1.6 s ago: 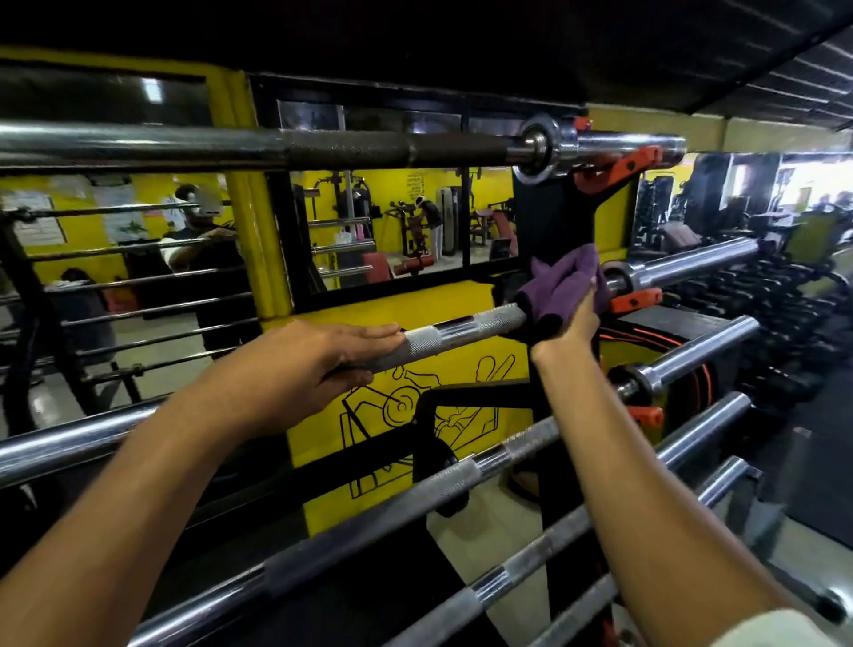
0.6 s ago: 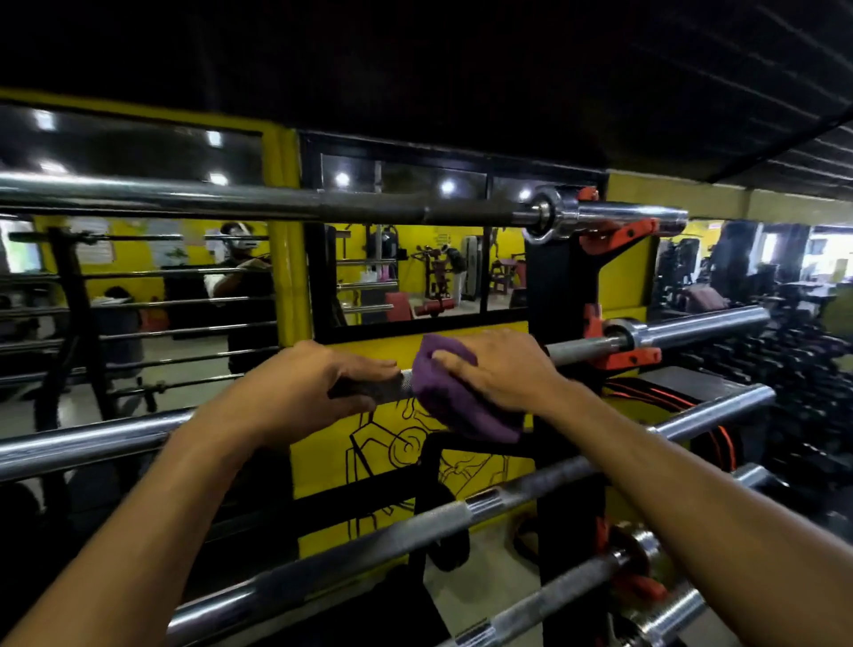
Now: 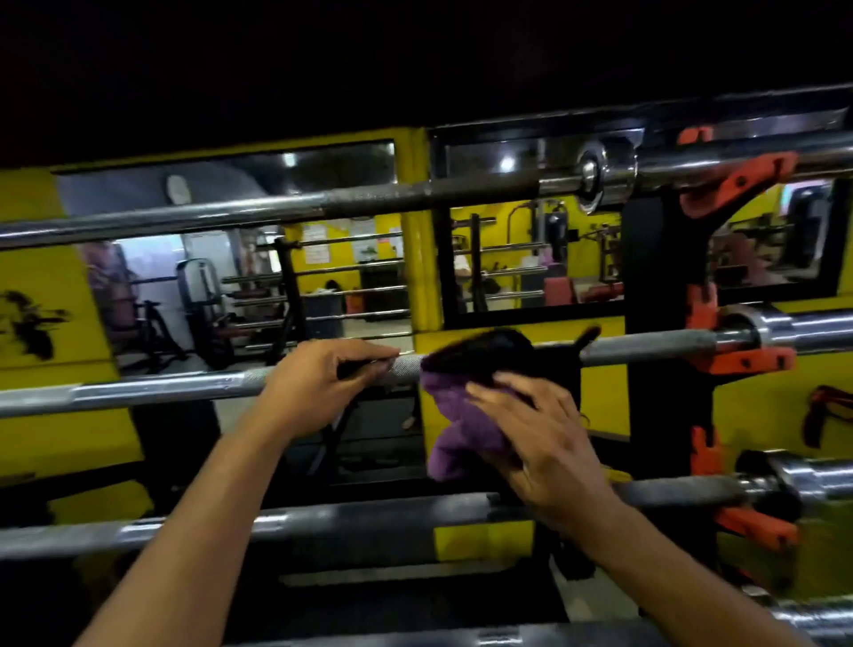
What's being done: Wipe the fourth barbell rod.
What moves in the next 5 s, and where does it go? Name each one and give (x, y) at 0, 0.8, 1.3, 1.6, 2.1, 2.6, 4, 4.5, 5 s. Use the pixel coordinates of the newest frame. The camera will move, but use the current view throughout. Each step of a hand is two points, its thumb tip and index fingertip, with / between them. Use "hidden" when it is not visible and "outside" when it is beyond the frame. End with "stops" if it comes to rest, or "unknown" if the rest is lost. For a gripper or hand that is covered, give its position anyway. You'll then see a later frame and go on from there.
purple cleaning cloth: (477, 400) (477, 406) (455, 373) (393, 383) (280, 392) (302, 397) (173, 405) (161, 402) (80, 403)
left hand: (389, 366)/(401, 348) (386, 370)/(398, 347) (242, 348)/(227, 329) (154, 359)/(131, 351) (148, 360)/(122, 347) (144, 369)/(125, 344) (27, 394)/(43, 367) (16, 407)/(40, 375) outside/(30, 378)
right hand: (473, 443)/(471, 396) (497, 350)/(481, 363) (458, 386)/(441, 335) (383, 389)/(373, 333) (284, 391)/(278, 333) (288, 392)/(302, 348) (143, 384)/(199, 363) (135, 395)/(188, 365) (70, 416)/(97, 368)

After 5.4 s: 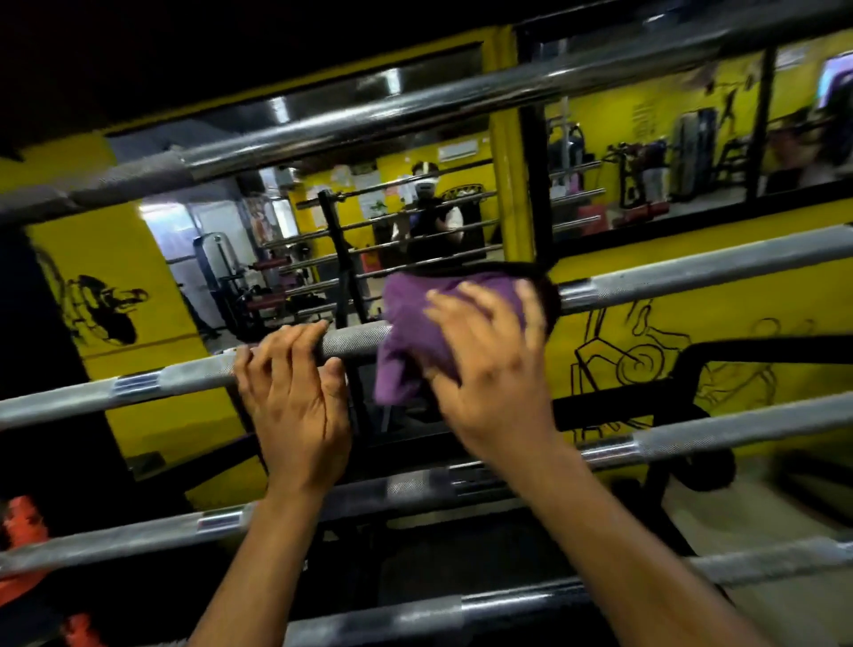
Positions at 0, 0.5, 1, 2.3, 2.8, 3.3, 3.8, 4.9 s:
purple cleaning cloth: (446, 327) (430, 508) (490, 598) (767, 251) (720, 269) (674, 291) (785, 257) (598, 298)
left hand: (329, 359)/(319, 326) (402, 507)/(414, 441) (535, 562)/(528, 542) (501, 314)/(569, 289) (501, 315)/(560, 278) (509, 330)/(562, 274) (511, 328)/(561, 277) (244, 366)/(273, 341)
right hand: (424, 363)/(431, 316) (419, 462)/(411, 449) outside (820, 240)/(769, 236) (808, 234)/(755, 240) (714, 260)/(712, 273) outside/(814, 222) (569, 258)/(632, 310)

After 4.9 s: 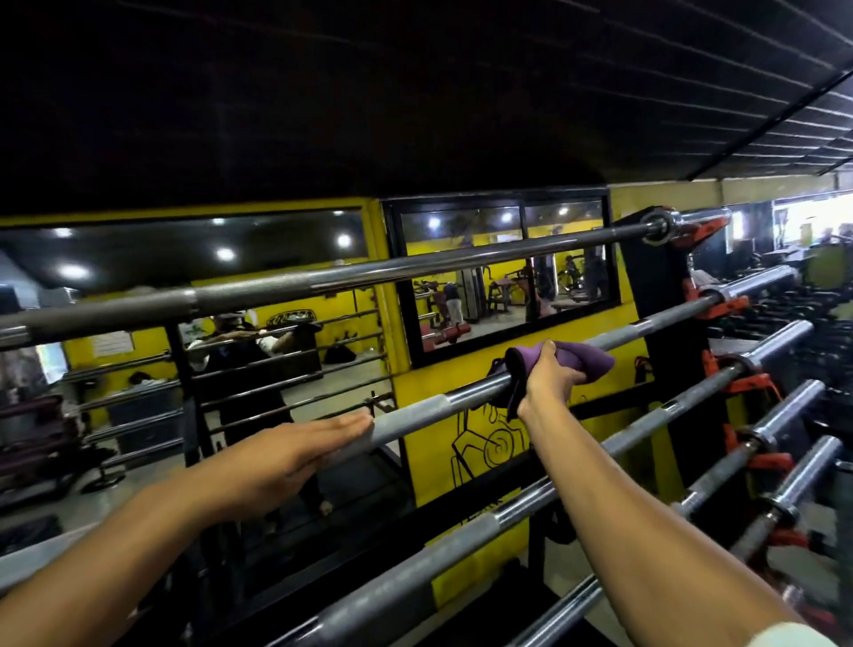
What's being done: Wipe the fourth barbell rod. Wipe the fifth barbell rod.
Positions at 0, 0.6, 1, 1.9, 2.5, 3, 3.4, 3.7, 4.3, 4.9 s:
purple cleaning cloth: (553, 367) (523, 374) (485, 393) (443, 375) (365, 444) (407, 434) (303, 457) (382, 439) (256, 573) hidden
left hand: (339, 448)/(381, 416) (342, 449)/(379, 413) (341, 449)/(375, 412) (256, 467)/(288, 420) (166, 508)/(211, 460) (177, 511)/(213, 469) (178, 508)/(205, 473) (171, 509)/(197, 477) outside/(152, 554) unknown
right hand: (539, 344)/(568, 373) (540, 351)/(526, 368) (515, 361)/(501, 369) (424, 382)/(444, 349) (300, 430)/(333, 432) (373, 418)/(388, 414) (299, 466)/(317, 441) (362, 422)/(376, 415) (274, 610)/(280, 551) unknown

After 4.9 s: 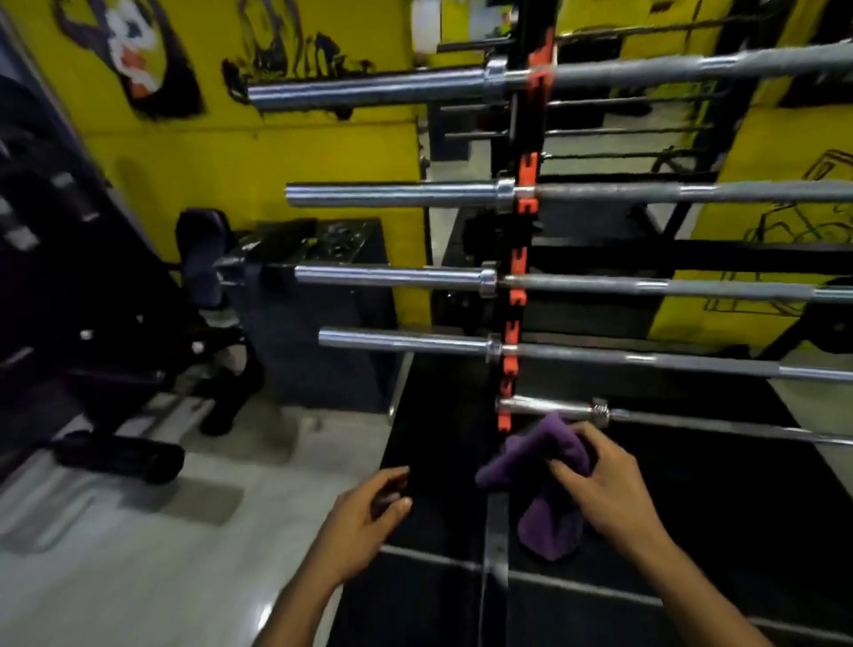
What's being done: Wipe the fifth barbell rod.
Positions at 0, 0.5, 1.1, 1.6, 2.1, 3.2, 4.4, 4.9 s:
purple cleaning cloth: (541, 480) (411, 610) (362, 504) (391, 347) (450, 252) (800, 111) outside outside
left hand: (407, 505)/(412, 475) (270, 636)/(277, 588) (332, 485)/(336, 472) (374, 342)/(374, 332) (455, 272)/(456, 263) (621, 86)/(673, 55) (617, 80)/(673, 47) (612, 90)/(673, 43)
right hand: (552, 470)/(551, 445) (429, 575)/(407, 548) (382, 475)/(366, 457) (433, 343)/(424, 323) (484, 285)/(459, 289) (846, 101)/(817, 105) outside outside

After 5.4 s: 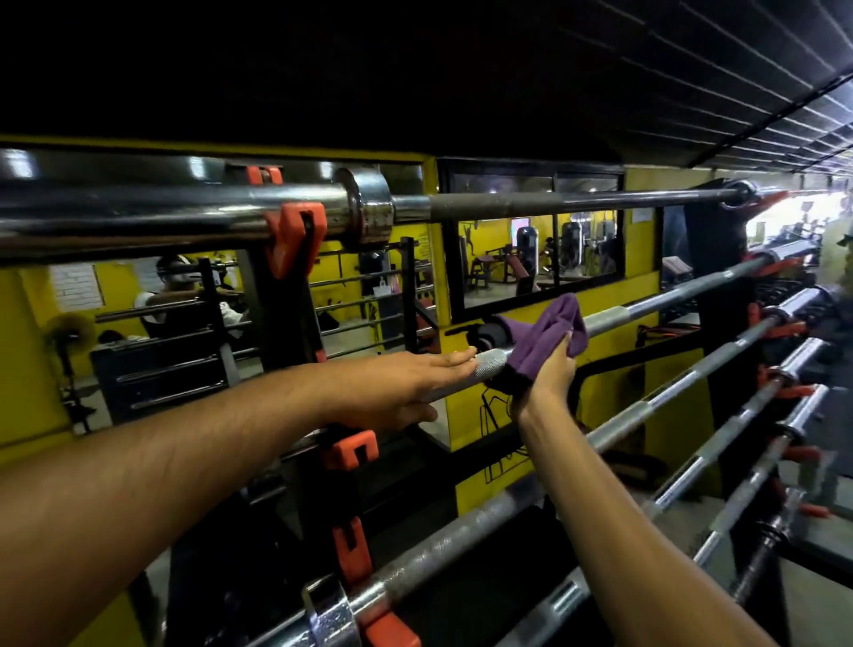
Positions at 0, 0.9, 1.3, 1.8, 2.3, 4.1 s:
purple cleaning cloth: (536, 341) (467, 364) (452, 366) (493, 352) (422, 399) (472, 363)
left hand: (430, 409)/(482, 351) (312, 433)/(350, 387) (318, 462)/(346, 378) (265, 506)/(304, 372) (262, 511)/(296, 372) (214, 499)/(258, 384)
right hand: (560, 331)/(542, 341) (478, 334)/(482, 351) (449, 350)/(459, 364) (502, 324)/(492, 337) (417, 393)/(429, 391) (456, 357)/(467, 355)

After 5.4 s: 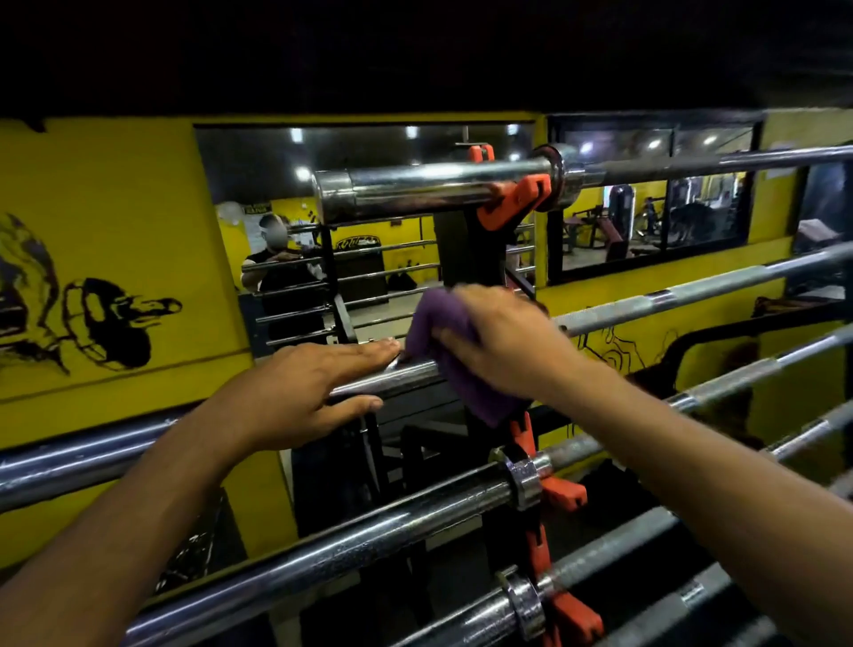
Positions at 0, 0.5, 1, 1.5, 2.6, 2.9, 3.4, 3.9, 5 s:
purple cleaning cloth: (460, 350) (450, 345) (469, 381) (611, 356) (442, 407) (436, 404) (509, 388) (390, 338) (377, 359)
left hand: (381, 400)/(405, 339) (380, 405)/(404, 344) (369, 408)/(401, 345) (369, 408)/(401, 344) (369, 406)/(398, 344) (369, 405)/(396, 343) (368, 392)/(391, 348) (265, 413)/(304, 350) (277, 410)/(299, 359)
right hand: (441, 328)/(447, 316) (397, 326)/(427, 338) (467, 380)/(463, 389) (647, 288)/(648, 312) (439, 371)/(444, 374) (466, 381)/(436, 374) (541, 369)/(528, 352) (375, 319)/(398, 333) (354, 329)/(377, 336)

